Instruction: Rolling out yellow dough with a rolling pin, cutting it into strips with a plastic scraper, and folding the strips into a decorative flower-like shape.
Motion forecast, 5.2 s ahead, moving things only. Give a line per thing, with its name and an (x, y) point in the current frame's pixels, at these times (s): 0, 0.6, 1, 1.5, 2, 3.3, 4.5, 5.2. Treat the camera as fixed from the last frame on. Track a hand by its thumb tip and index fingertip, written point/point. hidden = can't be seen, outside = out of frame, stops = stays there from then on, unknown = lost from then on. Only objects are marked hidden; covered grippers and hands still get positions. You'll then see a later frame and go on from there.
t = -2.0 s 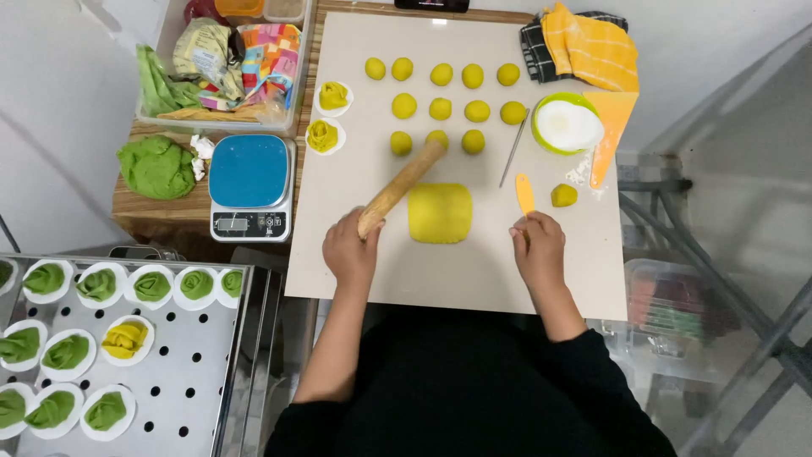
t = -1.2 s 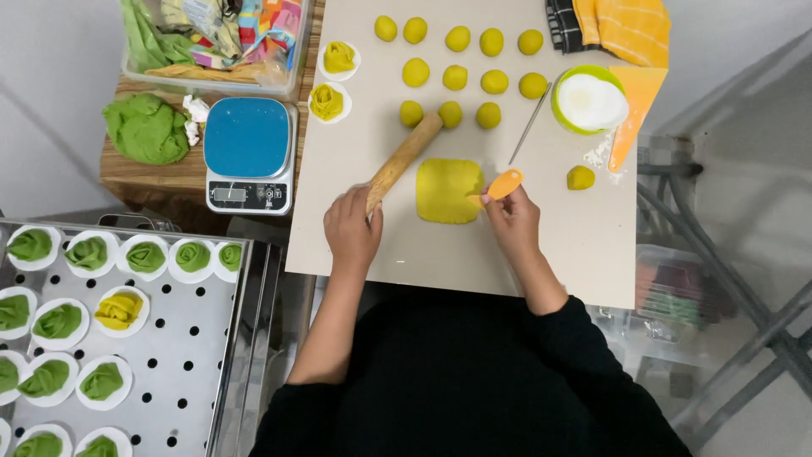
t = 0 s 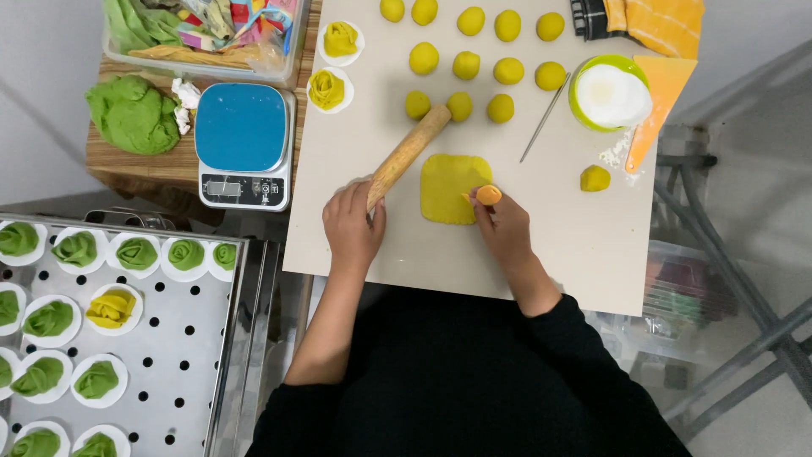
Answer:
small orange plastic scraper: (485, 196) (485, 204) (518, 205) (494, 175) (488, 175) (517, 150) (469, 153) (453, 149)
right hand: (475, 199)/(477, 196) (476, 204)/(479, 203) (505, 213)/(507, 209) (481, 179)/(481, 177) (479, 181)/(475, 177) (496, 153)/(504, 152) (456, 162)/(461, 155) (438, 162)/(438, 149)

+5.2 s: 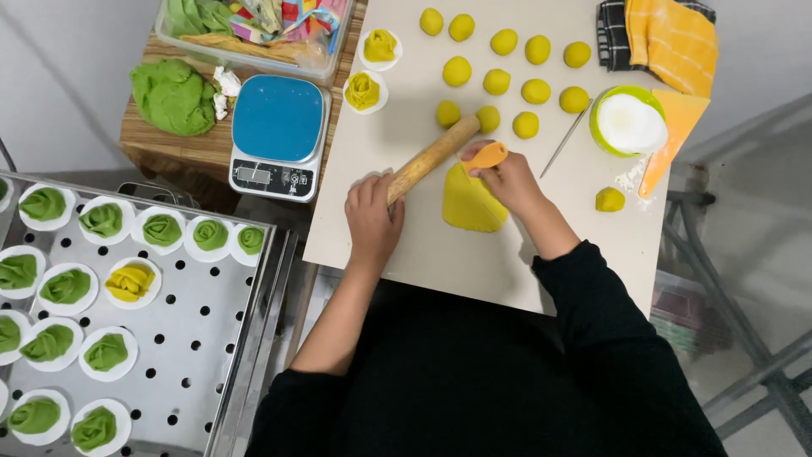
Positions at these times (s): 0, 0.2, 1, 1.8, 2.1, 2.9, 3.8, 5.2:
small orange plastic scraper: (483, 157) (477, 161) (467, 164) (519, 192) (484, 208) (470, 192) (498, 208) (451, 215)
right hand: (468, 168)/(468, 156) (464, 176)/(462, 166) (454, 171)/(455, 166) (494, 198)/(510, 178) (470, 215)/(480, 203) (465, 197)/(460, 193) (475, 210)/(491, 201) (436, 218)/(455, 211)

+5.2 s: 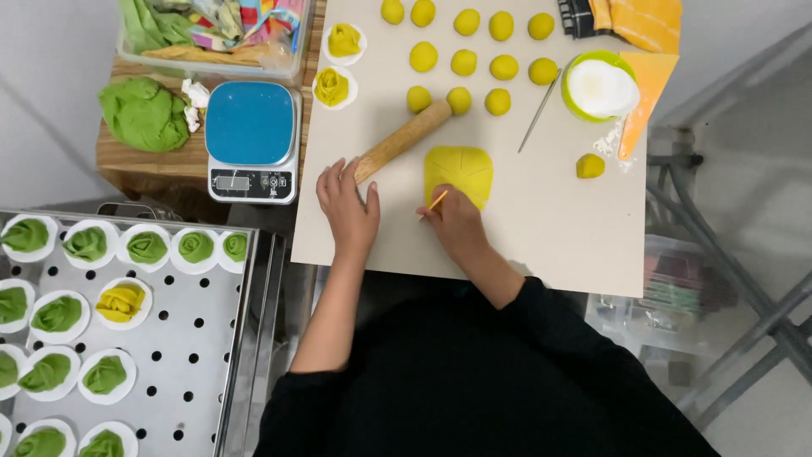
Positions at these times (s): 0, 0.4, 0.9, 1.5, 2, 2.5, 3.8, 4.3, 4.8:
small orange plastic scraper: (434, 204) (499, 182) (526, 172) (537, 194) stops
flat yellow dough sheet: (459, 176) (459, 176) (473, 183) (472, 183) (474, 185) (470, 185) stops
left hand: (372, 185)/(358, 162) (381, 187)/(367, 167) (463, 175)/(458, 148) (462, 171)/(458, 157) (465, 173)/(463, 154) (464, 172)/(464, 171) (462, 169)/(457, 167) stops
right hand: (417, 207)/(436, 200) (506, 203)/(516, 178) (537, 192)/(539, 179) (486, 169)/(492, 152) (484, 162)/(484, 160) (485, 168)/(478, 169) (480, 170)/(475, 165) stops

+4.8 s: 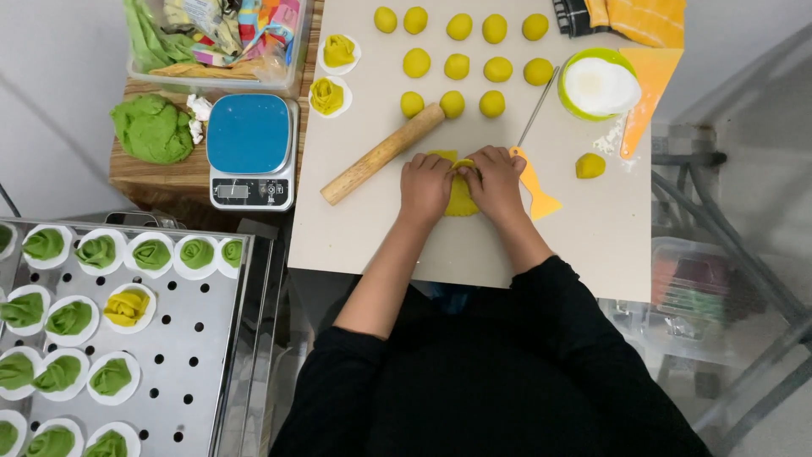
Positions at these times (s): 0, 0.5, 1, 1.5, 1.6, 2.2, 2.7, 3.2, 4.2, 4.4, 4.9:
left hand: (450, 170)/(447, 169) (448, 169)/(446, 171) (447, 175)/(443, 173) (442, 184)/(442, 185) (443, 183)/(442, 186) (449, 190)/(447, 185) (447, 191)/(445, 192) (449, 182)/(446, 176) (447, 173)/(447, 169) (447, 178)/(447, 168) (445, 181)/(443, 166)
right hand: (465, 165)/(465, 168) (468, 161)/(467, 168) (466, 165)/(465, 162) (462, 168)/(463, 164) (462, 168)/(462, 163) (462, 168)/(465, 163) (462, 169)/(464, 168) (464, 169)/(464, 168) (465, 178)/(465, 179) stops

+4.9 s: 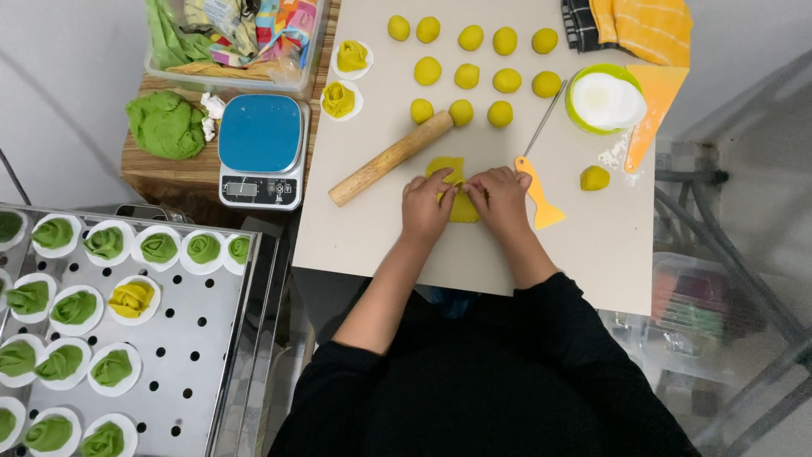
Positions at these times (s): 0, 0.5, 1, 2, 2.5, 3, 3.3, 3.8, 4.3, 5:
left hand: (451, 188)/(450, 173) (453, 185)/(450, 173) (452, 181)/(450, 173) (447, 187)/(445, 174) (458, 191)/(456, 174) (431, 188)/(425, 168) (435, 188)/(429, 170) (435, 186)/(432, 170) (437, 190)/(427, 168) (428, 174)/(424, 154)
right hand: (469, 185)/(471, 187) (466, 187)/(472, 193) (468, 194)/(470, 195) (485, 180)/(483, 180) (488, 184)/(490, 178) (489, 183)/(491, 183) (488, 181)/(489, 185) (492, 186)/(490, 174) (466, 196)/(467, 193) (469, 190)/(472, 189)

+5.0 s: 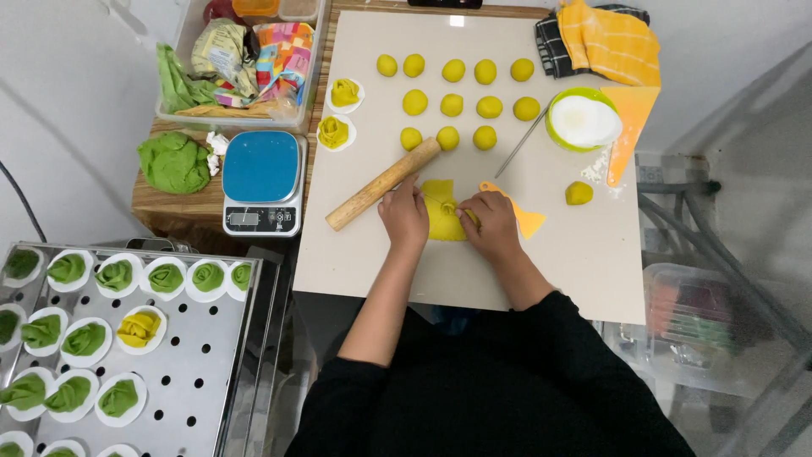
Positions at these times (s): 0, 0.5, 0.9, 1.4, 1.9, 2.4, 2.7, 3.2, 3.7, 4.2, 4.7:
left hand: (419, 196)/(415, 178) (427, 194)/(423, 185) (428, 198)/(415, 187) (430, 219)/(430, 219) (443, 221)/(439, 216) (447, 220)/(437, 206) (449, 225)/(441, 204) (447, 223)/(434, 199) (447, 220)/(439, 200) stops
right hand: (459, 210)/(462, 208) (442, 197)/(433, 186) (429, 205)/(433, 206) (433, 195)/(437, 200) (443, 196)/(441, 191) (446, 195)/(441, 188) (447, 193)/(443, 189) (444, 191)/(451, 195) (449, 188)/(452, 193) stops

